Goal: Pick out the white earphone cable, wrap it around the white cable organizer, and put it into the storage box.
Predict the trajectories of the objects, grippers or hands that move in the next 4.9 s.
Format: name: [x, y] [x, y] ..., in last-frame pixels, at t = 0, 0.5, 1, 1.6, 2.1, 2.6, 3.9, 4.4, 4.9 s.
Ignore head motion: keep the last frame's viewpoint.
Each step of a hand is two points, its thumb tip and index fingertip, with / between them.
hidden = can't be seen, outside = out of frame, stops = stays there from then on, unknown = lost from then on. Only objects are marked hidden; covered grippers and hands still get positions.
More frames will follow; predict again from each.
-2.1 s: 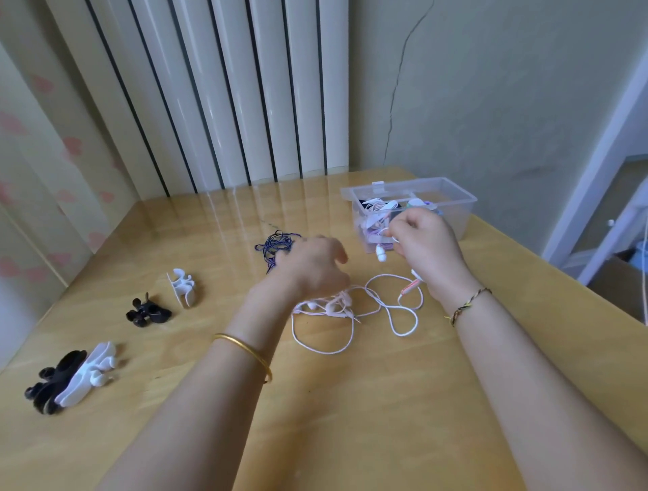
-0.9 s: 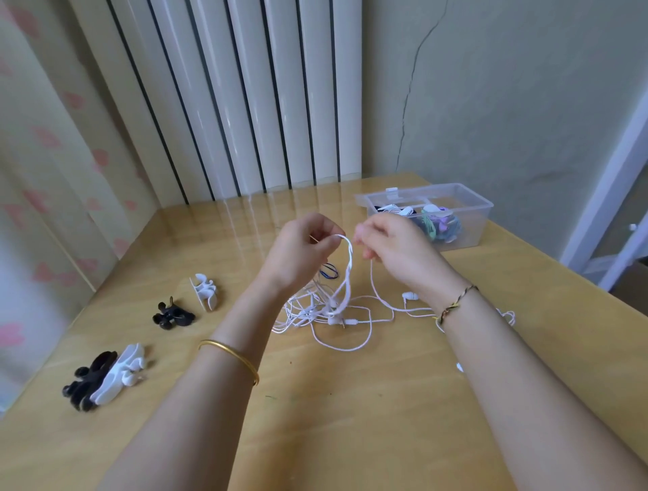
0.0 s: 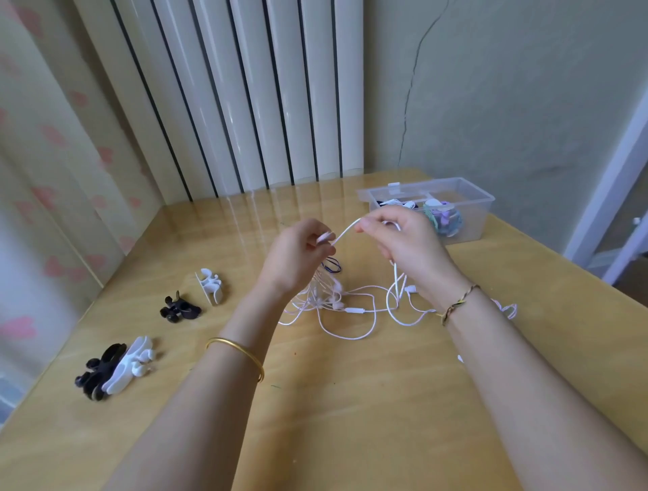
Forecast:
white earphone cable: [398, 278] [423, 272] [439, 278] [436, 304] [417, 294] [402, 288] [409, 284] [401, 279] [407, 276]
left hand: [329, 250]/[332, 241] [319, 255]/[326, 253] [378, 220]/[390, 229] [356, 193]/[370, 199] [370, 243]/[382, 250] [358, 220]/[358, 207] [382, 238]/[402, 238] [358, 230]/[369, 221] [380, 242]/[398, 250]
right hand: [365, 218]/[358, 228] [427, 204]/[428, 214] [407, 204]/[402, 219] [448, 265]/[432, 260] [394, 222]/[390, 231] [366, 248]/[362, 256] [406, 218]/[396, 221] [377, 234]/[376, 245] [402, 224]/[394, 224]

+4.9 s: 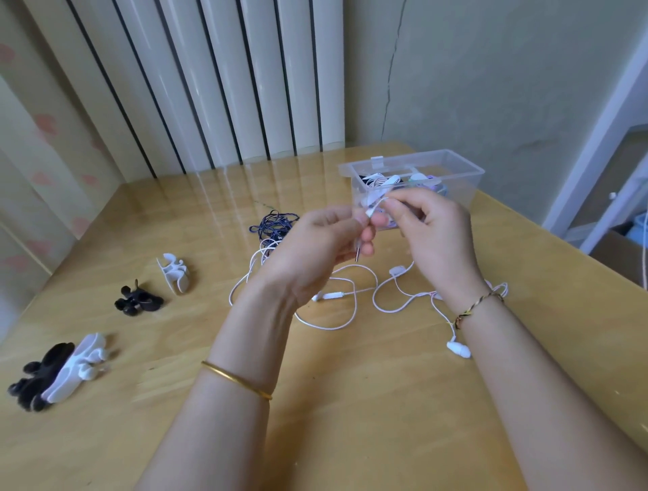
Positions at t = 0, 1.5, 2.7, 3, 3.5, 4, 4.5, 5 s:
white earphone cable: [393, 258] [350, 225] [374, 207] [347, 212] [380, 217] [338, 195] [331, 191] [364, 212]
left hand: [362, 220]/[383, 229] [337, 204]/[341, 195] [362, 200]/[381, 225] [342, 194]/[357, 189] [373, 219]/[366, 238] [279, 182]/[292, 198] [255, 177]/[271, 191] [338, 203]/[346, 224]
right hand: [387, 199]/[377, 200] [352, 235]/[352, 255] [390, 195]/[382, 214] [356, 239]/[355, 262] [377, 216]/[382, 211] [388, 248]/[380, 252] [417, 266]/[414, 261] [374, 213]/[360, 196]

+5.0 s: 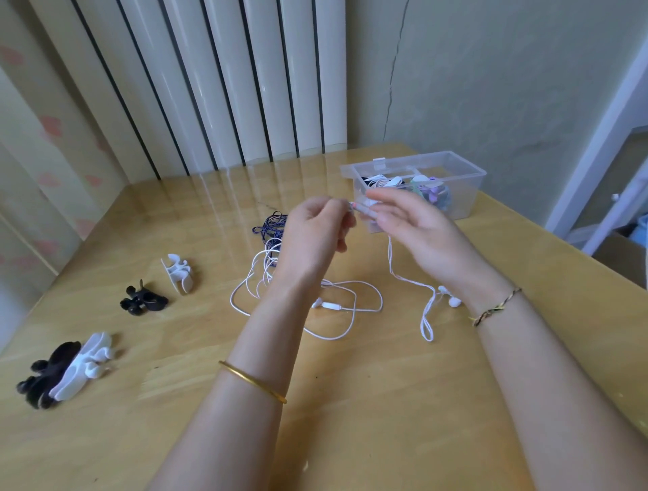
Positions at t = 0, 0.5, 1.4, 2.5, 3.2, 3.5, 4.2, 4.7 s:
white earphone cable: [367, 213] [342, 205] [336, 203] [353, 224] [348, 253] [338, 251] [281, 252] [235, 252]
white cable organizer: [178, 273] [178, 273] [178, 273] [178, 273] [178, 273] [178, 273] [178, 273] [206, 261]
left hand: [341, 204]/[349, 225] [337, 195]/[349, 184] [330, 190]/[348, 190] [339, 225]/[351, 240] [340, 241]/[361, 250] [325, 230]/[341, 238] [276, 242]/[279, 243] [208, 235]/[211, 231]
right hand: [377, 214]/[363, 197] [357, 234]/[351, 256] [356, 260]/[351, 275] [358, 242]/[367, 252] [350, 241]/[353, 228] [330, 232]/[335, 222] [278, 239]/[269, 233] [238, 238]/[232, 237]

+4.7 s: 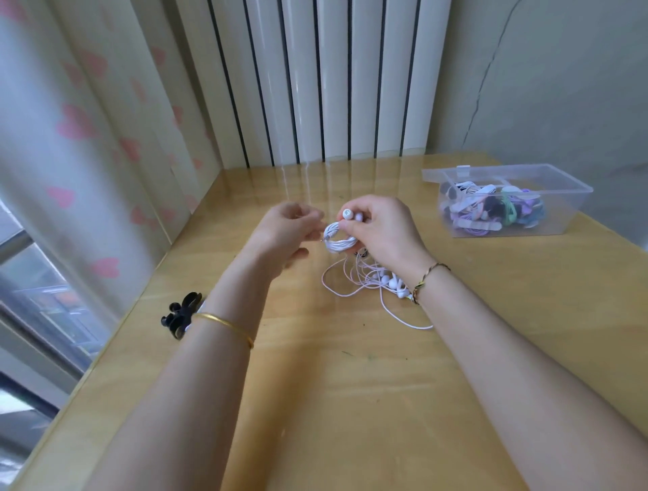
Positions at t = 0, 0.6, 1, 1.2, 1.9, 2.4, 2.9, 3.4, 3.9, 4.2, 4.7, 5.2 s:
white earphone cable: [340, 236] [350, 238] [413, 207] [438, 208] [458, 207] [460, 194] [455, 199] [456, 196] [453, 203] [451, 204] [447, 207] [437, 203]
white cable organizer: [310, 240] [354, 228] [390, 218] [420, 217] [439, 217] [444, 204] [440, 207] [423, 207] [428, 212] [433, 211] stops
left hand: [316, 219]/[320, 215] [295, 236]/[295, 237] [380, 199]/[366, 187] [409, 203]/[411, 200] [448, 237]/[439, 219] [459, 221]/[446, 192] [453, 221]/[437, 188] [437, 210]/[420, 191] [448, 218]/[438, 202] [456, 218]/[458, 195] [444, 219]/[437, 207] [455, 207]/[443, 206]
right hand: [344, 224]/[339, 223] [355, 226]/[350, 226] [416, 198]/[415, 196] [439, 199]/[437, 197] [450, 205]/[451, 199] [454, 195]/[454, 187] [453, 195]/[452, 190] [468, 183]/[467, 179] [457, 185]/[462, 178] [455, 187]/[461, 182] [450, 192]/[452, 188] [445, 191]/[446, 189]

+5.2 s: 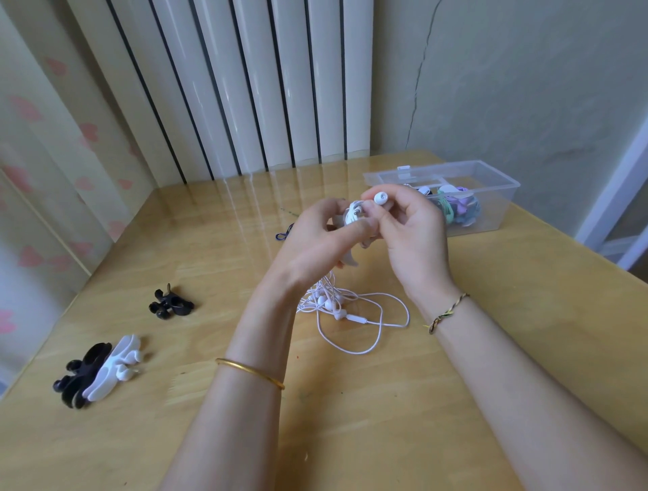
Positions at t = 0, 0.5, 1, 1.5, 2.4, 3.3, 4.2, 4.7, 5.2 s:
white earphone cable: [358, 217] [359, 222] [359, 222] [359, 221] [354, 224] [365, 228] [369, 231] [362, 232] [368, 237]
white cable organizer: [349, 233] [351, 235] [352, 235] [350, 234] [346, 237] [355, 238] [359, 238] [356, 244] [361, 244]
left hand: [375, 221]/[368, 218] [360, 227]/[345, 214] [357, 230]/[355, 215] [348, 226]/[349, 215] [339, 218]/[344, 219] [366, 218]/[355, 216] [361, 227]/[366, 202] [362, 235]/[362, 218] [369, 217]/[357, 219]
right hand: [367, 202]/[364, 201] [364, 202]/[362, 203] [367, 204]/[367, 205] [366, 204]/[366, 204] [358, 211]/[358, 209] [371, 211]/[366, 210] [376, 219]/[371, 208] [364, 224]/[368, 214] [371, 234]/[371, 217]

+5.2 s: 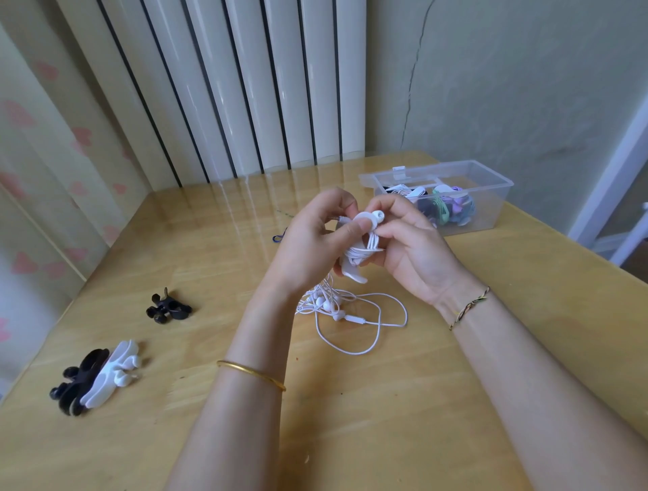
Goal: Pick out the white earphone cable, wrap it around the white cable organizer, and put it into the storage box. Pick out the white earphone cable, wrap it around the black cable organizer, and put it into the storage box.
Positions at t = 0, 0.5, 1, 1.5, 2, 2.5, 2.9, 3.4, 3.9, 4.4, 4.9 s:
white earphone cable: [366, 238] [364, 234] [359, 239] [344, 233] [372, 215] [417, 186] [450, 157] [451, 167] [437, 187] stops
white cable organizer: [358, 245] [357, 237] [351, 238] [337, 231] [369, 218] [415, 188] [448, 160] [450, 167] [437, 187] stops
white earphone cable: [332, 307] [332, 307] [332, 307] [332, 307] [332, 307] [332, 307] [332, 307] [332, 307] [332, 307] [333, 335] [326, 291]
left hand: [367, 218]/[354, 221] [351, 208]/[343, 218] [342, 208]/[338, 193] [328, 203]/[315, 223] [350, 201]/[339, 213] [383, 181]/[390, 180] [415, 163]/[423, 157] [419, 163]/[422, 164] [365, 185]/[378, 181] [310, 298]/[333, 285] [277, 234]/[290, 236]
right hand: [369, 235]/[368, 218] [357, 240]/[368, 224] [352, 217]/[361, 226] [356, 218]/[347, 221] [366, 209]/[367, 190] [416, 207]/[417, 192] [447, 182]/[444, 171] [461, 175]/[458, 168] [437, 165]/[425, 173] [355, 331]/[358, 326] [392, 262]/[391, 270]

